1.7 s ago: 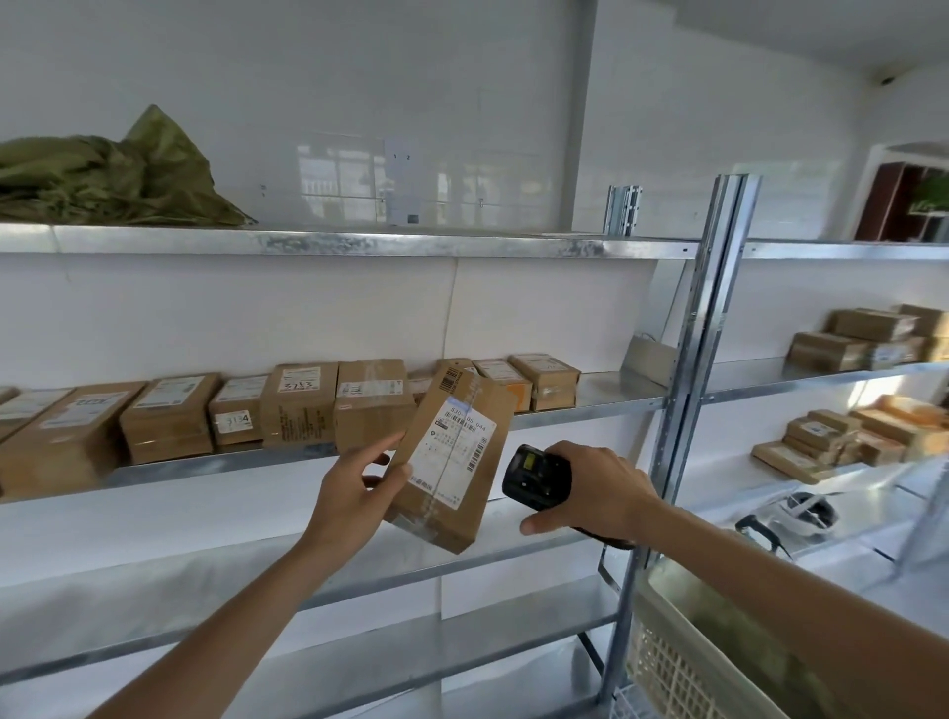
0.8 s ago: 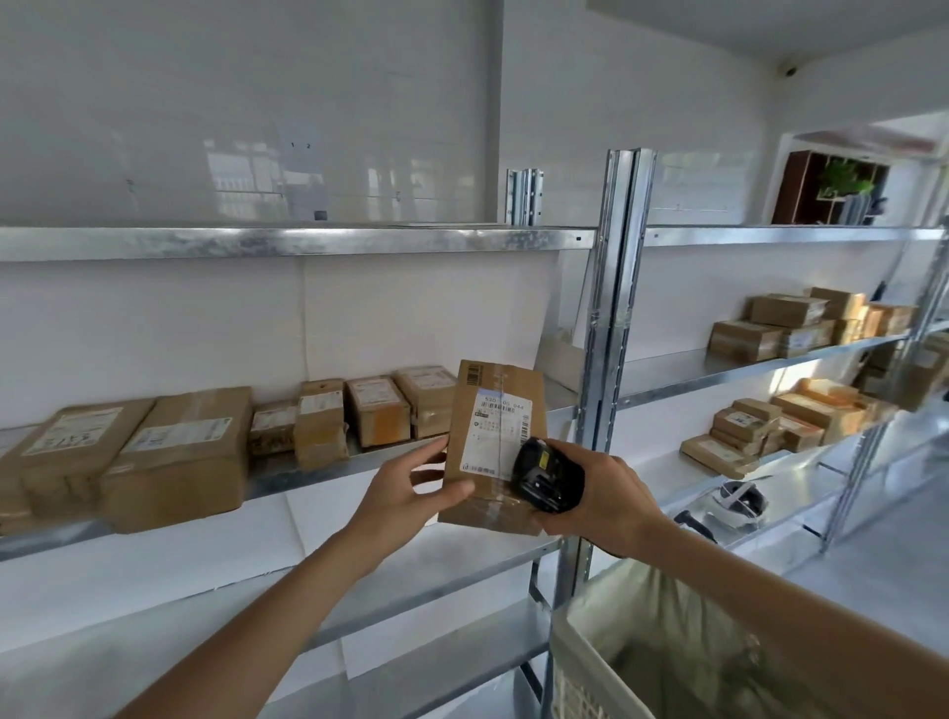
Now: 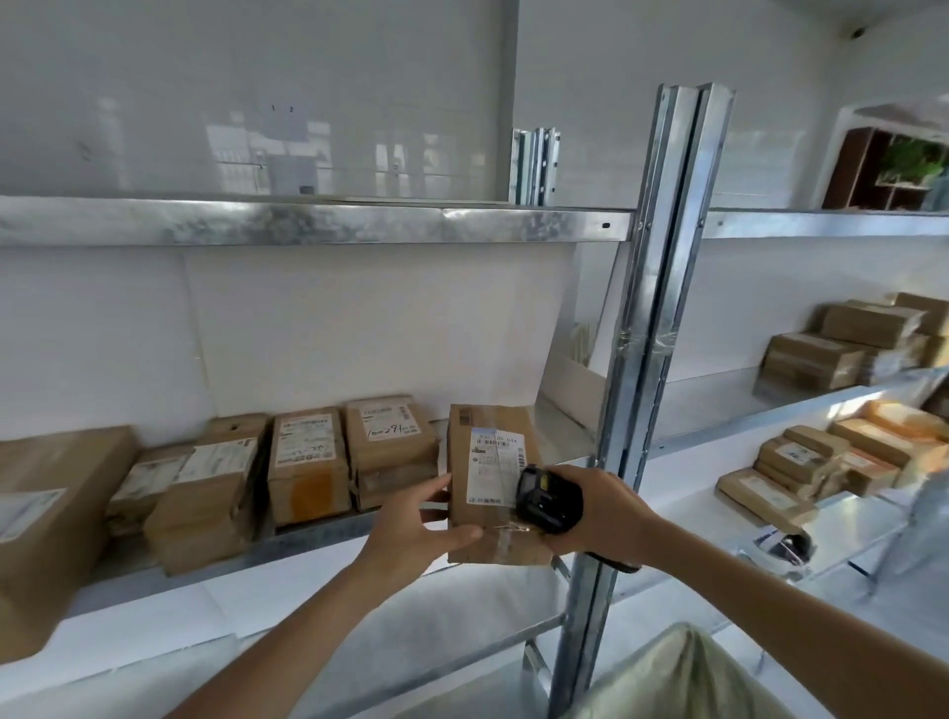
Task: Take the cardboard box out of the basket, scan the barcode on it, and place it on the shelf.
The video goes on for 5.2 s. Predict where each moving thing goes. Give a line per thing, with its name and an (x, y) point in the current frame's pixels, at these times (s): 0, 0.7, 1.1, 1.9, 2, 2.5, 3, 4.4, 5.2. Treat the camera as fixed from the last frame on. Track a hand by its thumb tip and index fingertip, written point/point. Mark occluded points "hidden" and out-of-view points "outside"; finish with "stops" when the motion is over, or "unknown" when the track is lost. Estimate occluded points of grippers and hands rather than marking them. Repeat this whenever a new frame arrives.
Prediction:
black handheld barcode scanner: (550, 501) (520, 445) (509, 436) (513, 391) (470, 395) outside hidden hidden hidden
taped cardboard box with white label: (495, 482) (478, 444) (472, 438) (476, 449) (476, 449) hidden hidden hidden hidden
left hand: (483, 528)/(470, 475) (472, 480)/(445, 453) (462, 468)/(443, 455) (415, 428)/(393, 410) (362, 439)/(344, 422) unknown
right hand: (540, 545)/(529, 487) (518, 480)/(507, 445) (509, 467)/(498, 436) (502, 427)/(494, 382) (457, 435)/(449, 382) unknown

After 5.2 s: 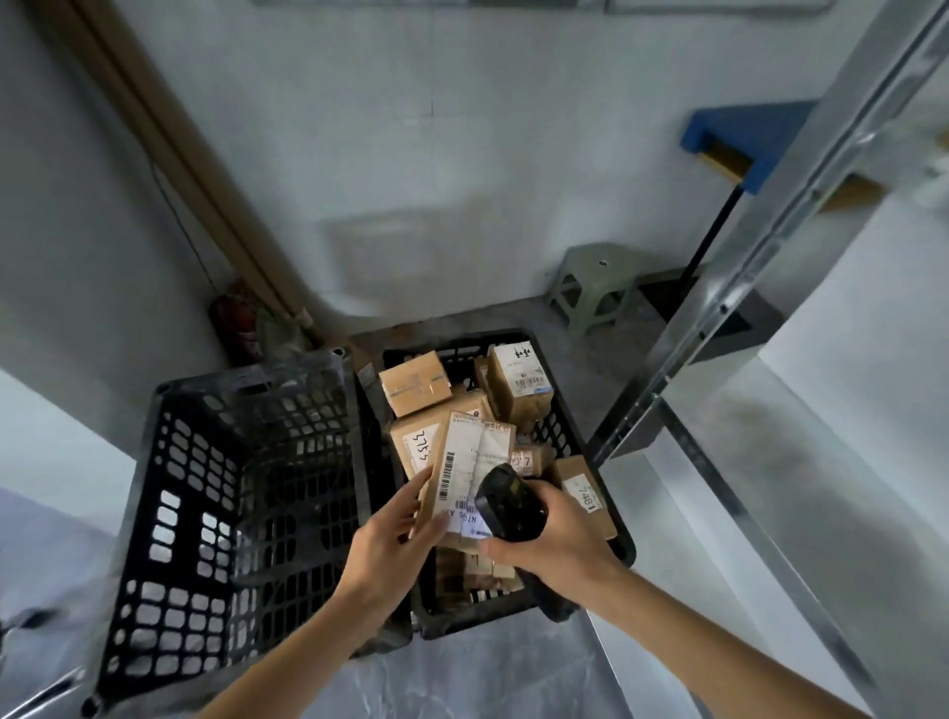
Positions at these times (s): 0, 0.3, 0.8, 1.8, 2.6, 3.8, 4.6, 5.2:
black handheld barcode scanner: (512, 508) (578, 491) (867, 574) hidden hidden hidden hidden hidden
cardboard box marked 9132: (469, 477) (526, 434) (709, 472) outside outside outside outside outside
left hand: (446, 513)/(432, 462) (494, 466)/(491, 404) (683, 519)/(675, 420) unknown
right hand: (477, 548)/(496, 498) (525, 533)/(553, 486) (757, 651)/(798, 521) unknown

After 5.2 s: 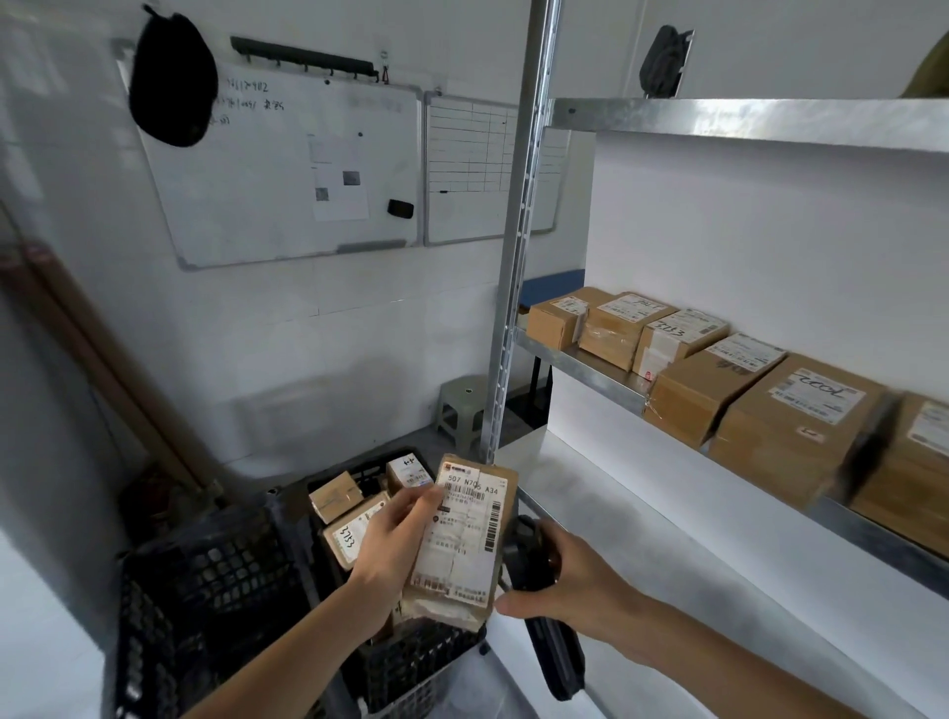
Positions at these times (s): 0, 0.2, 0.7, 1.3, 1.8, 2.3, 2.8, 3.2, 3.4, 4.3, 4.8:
black handheld barcode scanner: (531, 563) (537, 554) (610, 538) (920, 717) outside hidden hidden hidden hidden hidden hidden
cardboard box marked 9132: (463, 540) (475, 535) (546, 507) (775, 612) outside outside hidden hidden hidden hidden hidden
left hand: (439, 488)/(444, 494) (446, 506)/(452, 495) (527, 515)/(516, 477) (722, 592)/(721, 563) outside outside unknown
right hand: (504, 609)/(508, 545) (508, 600)/(512, 535) (571, 576)/(579, 522) outside/(871, 643) outside unknown

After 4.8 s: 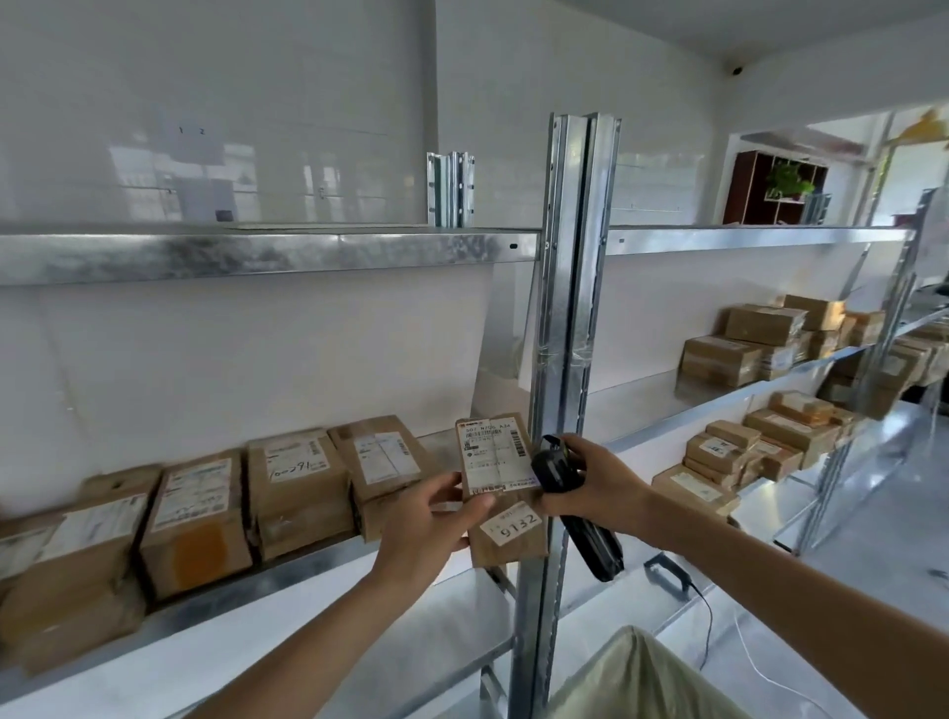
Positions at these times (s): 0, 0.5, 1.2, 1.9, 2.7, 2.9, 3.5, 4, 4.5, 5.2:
black handheld barcode scanner: (560, 474) (529, 448) (509, 431) (490, 420) (463, 406) (289, 445) hidden hidden hidden hidden
cardboard box marked 9132: (500, 488) (487, 465) (476, 450) (460, 434) (448, 435) (448, 435) hidden hidden hidden hidden
left hand: (488, 500)/(479, 477) (477, 477)/(469, 464) (472, 455)/(458, 453) (459, 433)/(447, 427) (362, 435)/(343, 431) (127, 494)/(117, 489) unknown
right hand: (542, 513)/(535, 462) (518, 487)/(505, 440) (503, 464)/(489, 430) (477, 445)/(479, 415) (441, 431)/(442, 405) (261, 482)/(299, 478) unknown

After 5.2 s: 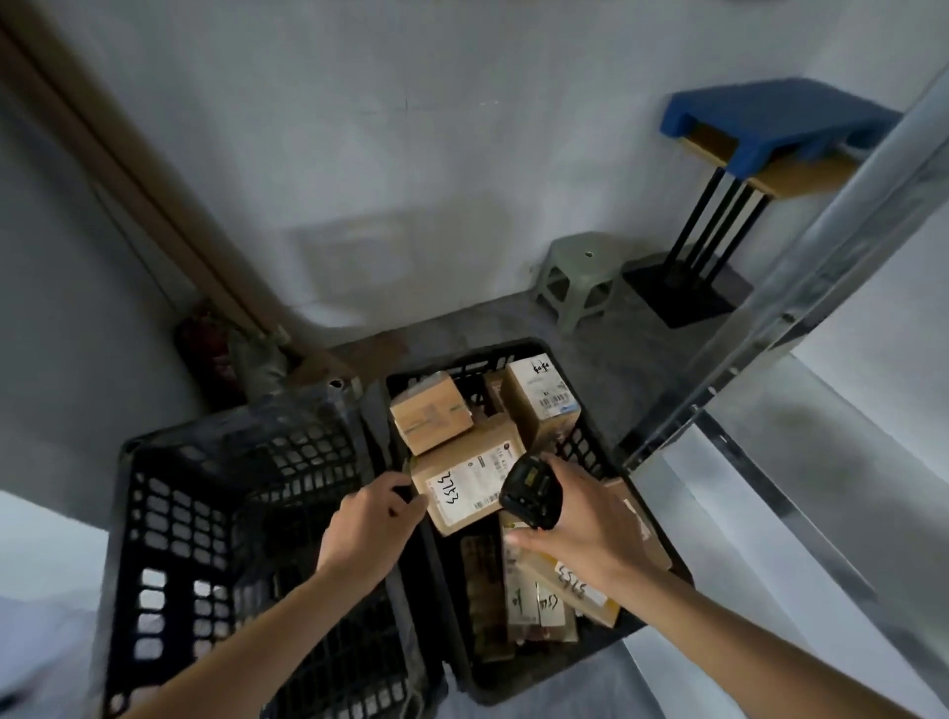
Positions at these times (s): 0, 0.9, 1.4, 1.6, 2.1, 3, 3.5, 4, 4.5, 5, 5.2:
black handheld barcode scanner: (532, 492) (524, 484) (577, 507) (626, 532) (795, 686) (824, 695) outside outside outside (898, 712) (929, 672)
cardboard box marked 3753: (469, 476) (470, 476) (500, 487) (539, 506) (670, 634) (699, 672) (705, 610) (708, 603) (715, 596) (808, 592) (845, 563)
left hand: (426, 486)/(410, 469) (432, 490)/(412, 464) (456, 478)/(437, 442) (488, 483)/(478, 445) (619, 611)/(609, 575) (665, 677)/(650, 643) (657, 638)/(636, 597) (668, 629)/(639, 589) (675, 618)/(647, 583) (759, 609)/(712, 571) (797, 578)/(750, 550)
right hand: (496, 539)/(530, 464) (495, 519)/(522, 452) (543, 548)/(565, 486) (587, 580)/(606, 503) outside/(754, 627) outside/(804, 645) outside/(850, 669) outside outside outside/(884, 665) (854, 699)/outside

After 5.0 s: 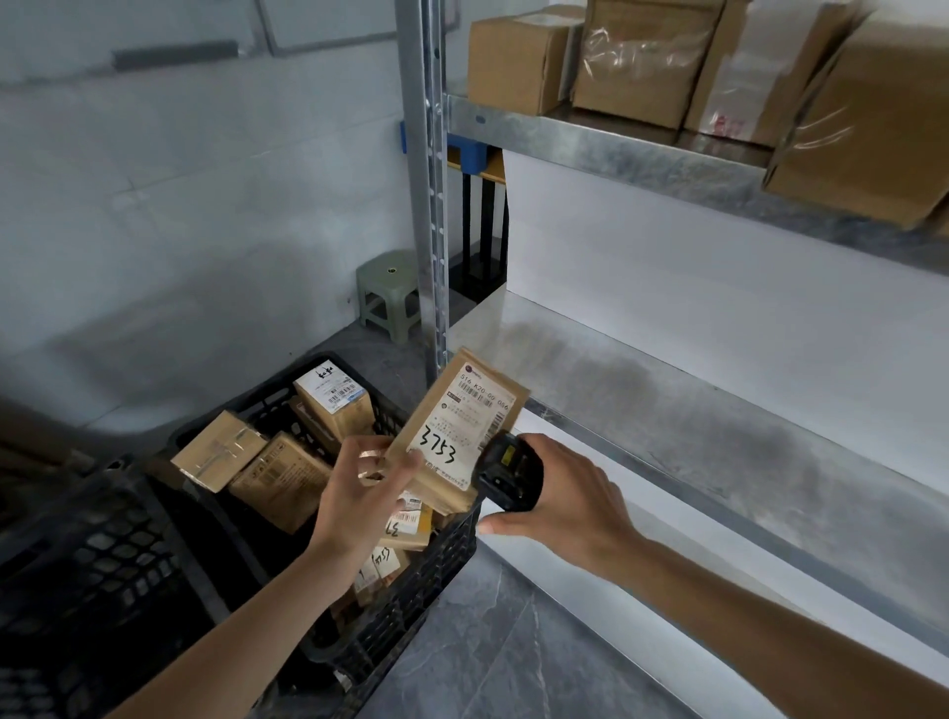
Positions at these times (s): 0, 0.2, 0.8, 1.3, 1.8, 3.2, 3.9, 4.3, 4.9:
black handheld barcode scanner: (509, 471) (519, 440) (512, 363) (517, 333) (526, 320) (384, 463) (411, 522) (409, 513) (416, 501)
cardboard box marked 3753: (457, 430) (476, 401) (488, 344) (499, 315) (509, 308) (507, 316) stops
small box with yellow tape: (406, 523) (406, 523) (406, 523) (406, 523) (406, 523) (406, 523) (392, 512) (382, 501) (378, 500)
left hand: (418, 452)/(396, 446) (442, 423)/(423, 422) (466, 352)/(463, 347) (477, 325)/(480, 315) (487, 314)/(488, 305) (270, 476)/(267, 474) (352, 524)/(344, 510) (330, 494)/(327, 482) (315, 477)/(317, 460)
right hand: (472, 525)/(507, 451) (487, 478)/(522, 385) (486, 383)/(508, 342) (493, 351)/(522, 316) (503, 336)/(533, 304) (359, 494)/(389, 452) (384, 552)/(411, 513) (374, 540)/(402, 499) (388, 534)/(397, 509)

